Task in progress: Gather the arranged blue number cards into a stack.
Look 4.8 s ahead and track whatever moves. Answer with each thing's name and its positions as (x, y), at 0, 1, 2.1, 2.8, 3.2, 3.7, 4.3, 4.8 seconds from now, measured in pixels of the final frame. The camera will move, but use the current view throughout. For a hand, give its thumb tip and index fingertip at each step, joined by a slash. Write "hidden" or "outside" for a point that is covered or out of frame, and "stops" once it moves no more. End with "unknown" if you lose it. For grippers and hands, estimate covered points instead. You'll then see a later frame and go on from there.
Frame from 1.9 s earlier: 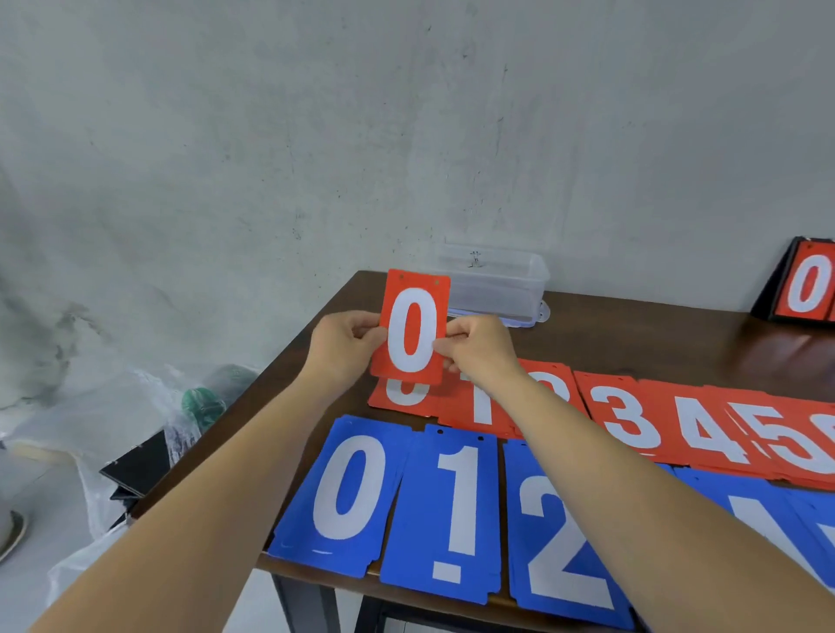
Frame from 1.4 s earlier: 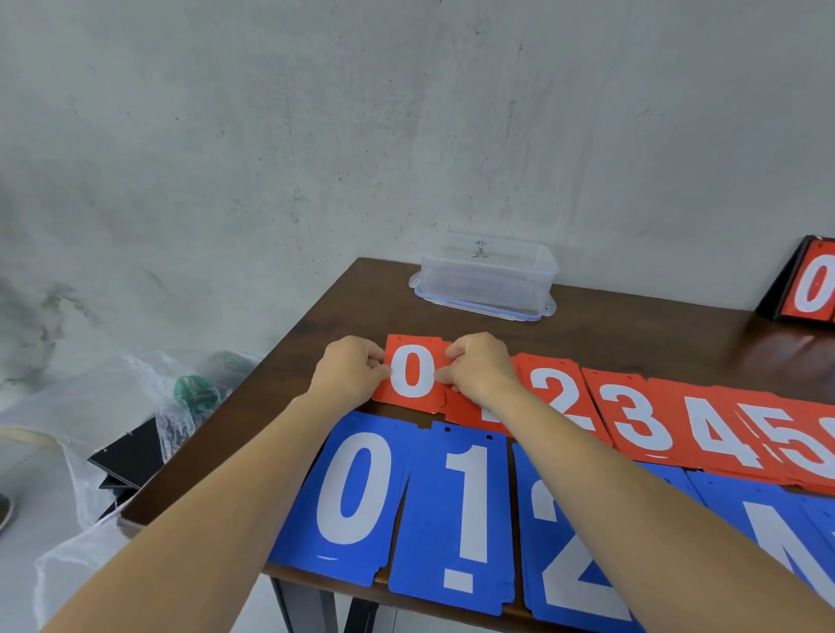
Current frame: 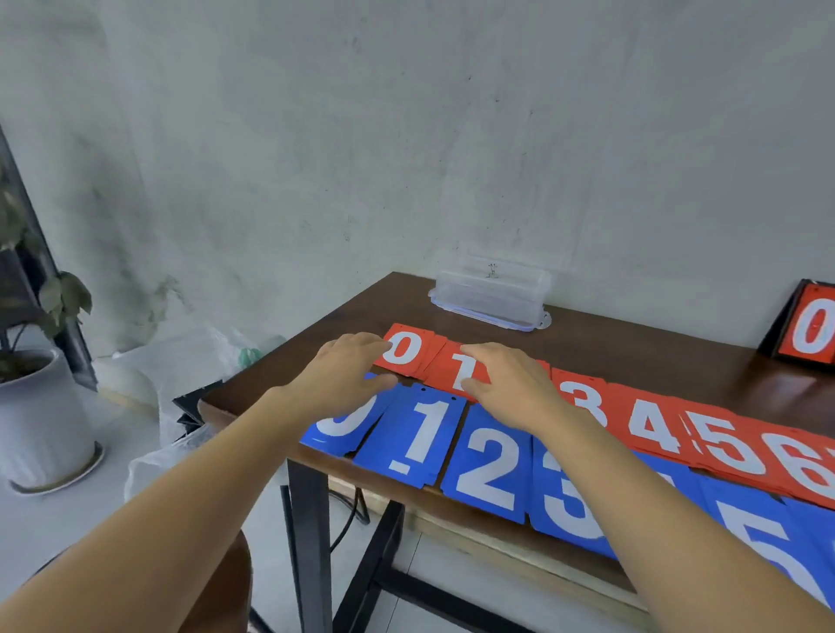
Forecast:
blue number 0 card stack: (344, 420) (347, 410) (289, 486) (258, 505) (308, 463) (313, 476) (325, 493) (365, 491)
blue number 1 cards: (415, 435) (415, 435) (427, 424) (381, 443) (361, 444) (351, 439) hidden hidden
blue number 2 cards: (491, 465) (491, 465) (491, 465) (491, 465) (491, 465) (491, 465) (467, 463) (440, 474)
left hand: (395, 374)/(392, 340) (303, 423)/(291, 385) (274, 495)/(273, 474) (252, 510)/(249, 492) (302, 464)/(300, 451) (304, 477)/(306, 465) (323, 489)/(325, 485) (364, 494)/(371, 486)
right hand: (463, 374)/(462, 337) (360, 422)/(383, 432) (360, 447)/(350, 412) (379, 469)/(373, 418) (353, 474)/(372, 427) (334, 515)/(345, 439) (469, 491)/(463, 495) (476, 477)/(464, 452)

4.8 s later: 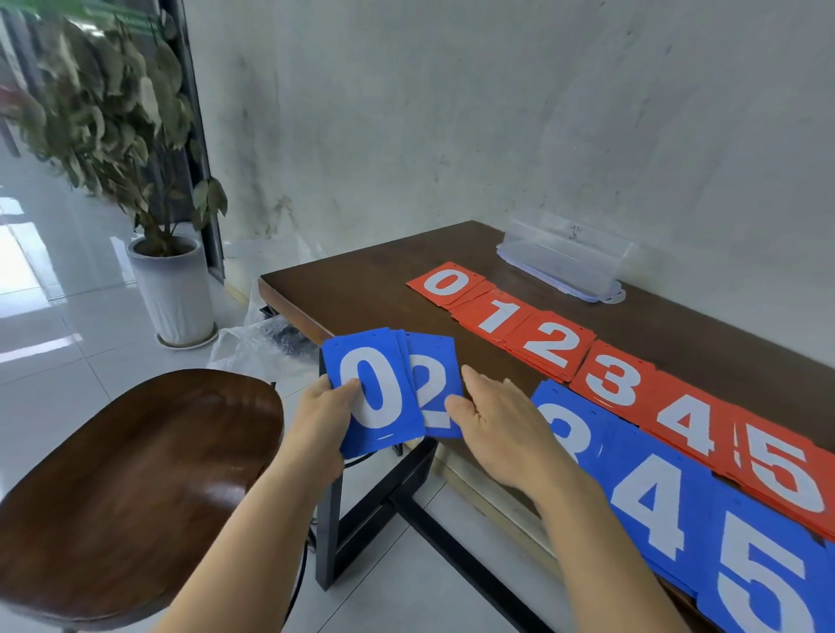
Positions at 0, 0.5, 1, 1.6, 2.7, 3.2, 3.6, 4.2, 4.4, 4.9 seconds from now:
blue number 0 card stack: (372, 390) (382, 388) (368, 411) (425, 427) (458, 443) (450, 453) (467, 443) (494, 474) (519, 494) (556, 541)
blue number 3 cards: (569, 428) (569, 428) (550, 436) (507, 426) hidden hidden hidden hidden hidden hidden
blue number 4 cards: (652, 502) (652, 502) (652, 502) (652, 502) (640, 497) (524, 443) (524, 442) hidden hidden hidden
blue number 5 cards: (761, 574) (761, 574) (761, 574) (761, 574) (761, 574) (761, 574) (761, 574) (761, 574) (725, 551) (648, 547)
left hand: (357, 379)/(366, 375) (371, 375)/(363, 364) (354, 396)/(348, 380) (407, 413)/(400, 395) (445, 429)/(436, 415) (436, 439)/(421, 420) (448, 425)/(448, 412) (478, 464)/(482, 447) (501, 482)/(504, 467) (536, 530)/(541, 511)
right hand: (455, 392)/(458, 373) (420, 410)/(419, 353) (521, 466)/(528, 427) (557, 446)/(565, 400) (682, 561)/(652, 530) (527, 569)/(526, 426) (526, 549)/(553, 409) (632, 567)/(624, 513) (721, 614)/(718, 546) (701, 609)/(665, 523)

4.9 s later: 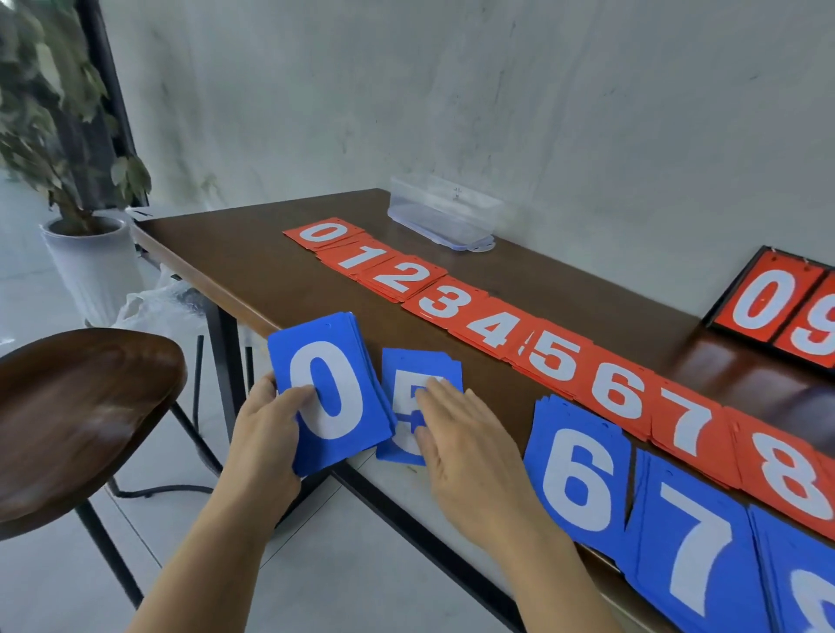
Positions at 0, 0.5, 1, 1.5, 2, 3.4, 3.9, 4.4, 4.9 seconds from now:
blue number 0 card stack: (327, 390) (363, 414) (366, 430) (420, 443) (461, 465) (528, 523) (569, 555) (617, 564) (592, 565)
blue number 5 cards: (417, 402) (408, 381) hidden hidden hidden hidden hidden hidden hidden
blue number 6 cards: (579, 478) (579, 478) (570, 460) (494, 449) (497, 428) hidden hidden hidden hidden
blue number 7 cards: (691, 544) (691, 544) (691, 544) (691, 544) (691, 544) (588, 507) (567, 471) hidden hidden
blue number 8 cards: (799, 581) (799, 581) (799, 581) (799, 581) (799, 581) (799, 581) (799, 581) outside outside
left hand: (312, 383)/(314, 367) (350, 407)/(356, 381) (352, 420)/(360, 396) (403, 434)/(410, 405) (442, 461)/(452, 426) (515, 517)/(508, 477) (547, 550)/(542, 503) (601, 560)/(588, 518) (582, 567)/(555, 504)
right hand: (413, 418)/(413, 373) (406, 427)/(404, 374) (558, 473)/(571, 499) (530, 471)/(507, 428) (529, 511)/(510, 444) outside/(670, 497) outside/(614, 498) outside outside/(719, 557)

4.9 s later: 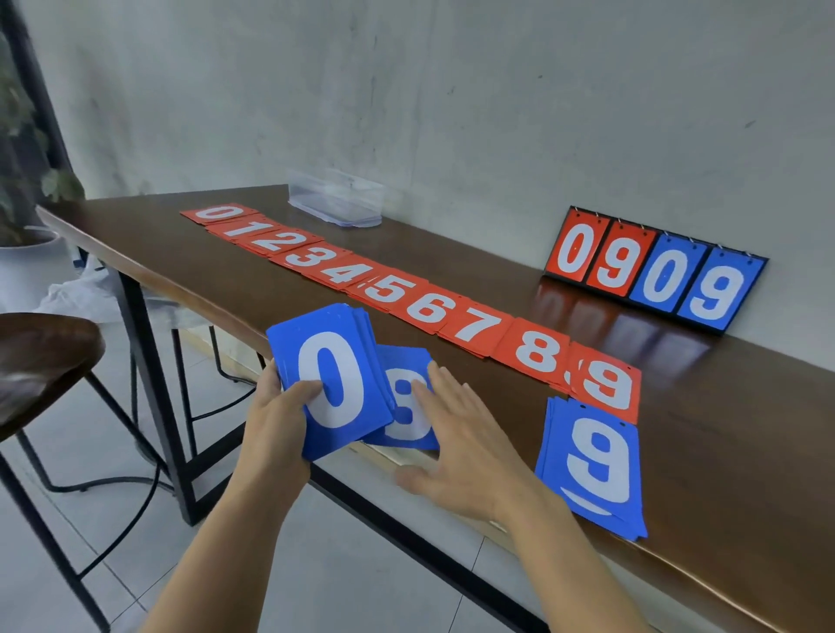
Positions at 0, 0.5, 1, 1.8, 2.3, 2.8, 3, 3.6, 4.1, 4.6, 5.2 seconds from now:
blue number 0 card stack: (331, 380) (351, 399) (360, 398) (361, 397) (347, 398) (356, 412) (385, 405) (597, 348) (597, 368) (597, 376) (594, 386)
blue number 8 cards: (404, 398) (406, 401) (418, 409) hidden hidden hidden hidden hidden hidden hidden hidden
blue number 9 cards: (596, 465) (596, 465) (596, 465) (464, 413) (430, 400) hidden hidden hidden hidden hidden hidden
left hand: (318, 376)/(309, 344) (339, 397)/(328, 362) (348, 393)/(337, 361) (346, 394)/(340, 360) (332, 397)/(326, 361) (348, 415)/(345, 373) (375, 406)/(363, 351) (589, 362)/(583, 309) (577, 386)/(587, 320) (623, 298)/(592, 292) (620, 295)/(625, 321)
right hand: (391, 457)/(412, 366) (402, 456)/(417, 364) (404, 454)/(417, 355) (437, 444)/(455, 394) (462, 416)/(466, 374) (374, 440)/(395, 378) (407, 413)/(452, 352) (604, 362)/(629, 340) (602, 387)/(621, 362) (604, 381)/(617, 371) (657, 331)/(629, 350)

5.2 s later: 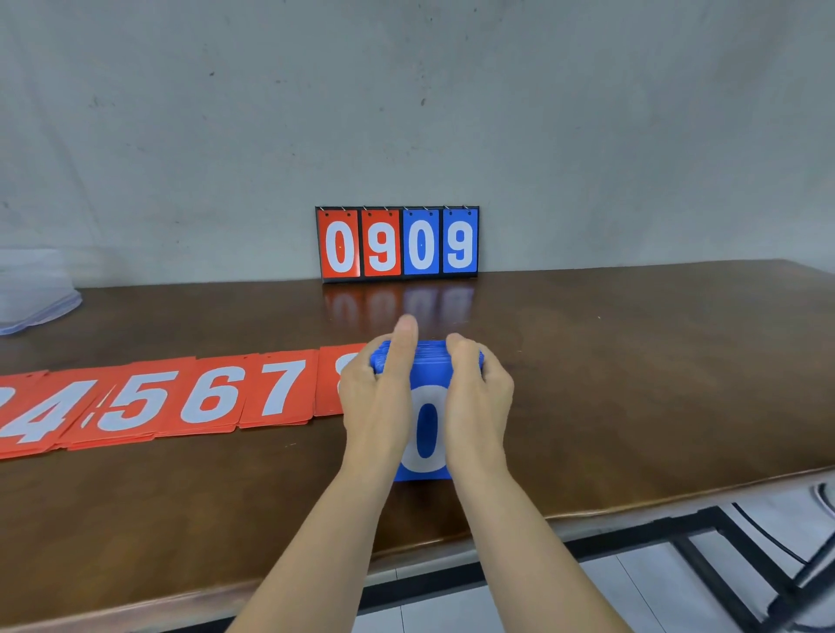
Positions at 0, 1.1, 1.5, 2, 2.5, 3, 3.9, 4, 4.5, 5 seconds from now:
blue number 0 card stack: (428, 412) (413, 409) (409, 402) (410, 402) (408, 402) (404, 403) (393, 409) (394, 410) (393, 408) (469, 400)
left hand: (409, 317)/(423, 333) (401, 404)/(385, 364) (386, 390)/(371, 349) (395, 318)/(382, 321) (377, 329)/(380, 317) (351, 345)/(388, 381) (366, 415)/(356, 375) (365, 418)/(352, 375) (362, 421)/(356, 386) (448, 399)/(454, 390)
right hand: (452, 332)/(439, 361) (414, 414)/(431, 385) (407, 405)/(430, 372) (417, 393)/(424, 365) (439, 336)/(421, 329) (421, 368)/(432, 342) (416, 424)/(414, 391) (418, 426)/(415, 391) (414, 415)/(422, 386) (501, 397)/(490, 383)

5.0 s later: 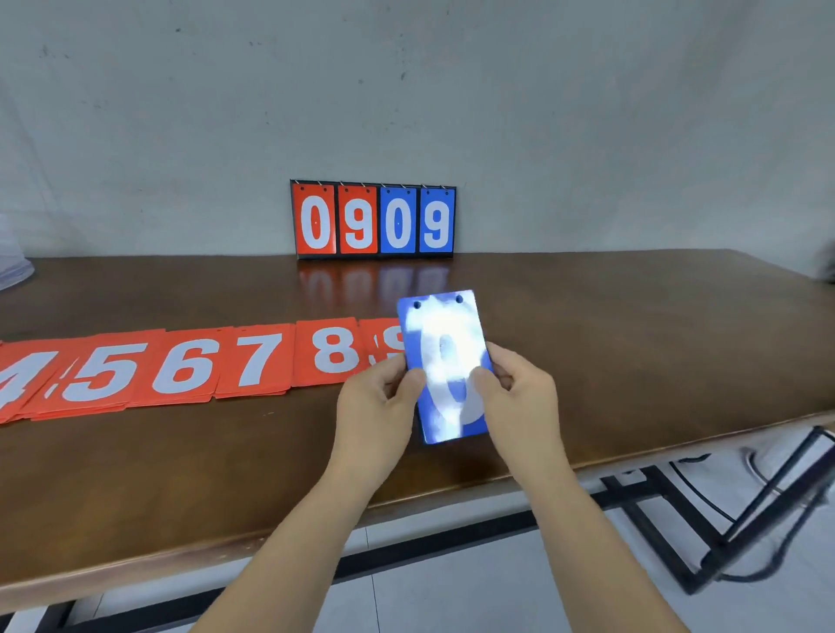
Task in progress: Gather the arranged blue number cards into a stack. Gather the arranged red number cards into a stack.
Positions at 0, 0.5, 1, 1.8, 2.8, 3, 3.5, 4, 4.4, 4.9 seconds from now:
blue number 0 card stack: (446, 367) (501, 406) (506, 407) (457, 390) hidden hidden hidden hidden hidden hidden
left hand: (426, 366)/(432, 358) (472, 390)/(465, 394) (471, 386)/(444, 372) (62, 447)/outside outside outside outside outside outside outside
right hand: (476, 365)/(466, 351) (525, 401)/(521, 408) (522, 390)/(526, 397) (154, 421)/(173, 370) outside outside outside outside outside outside

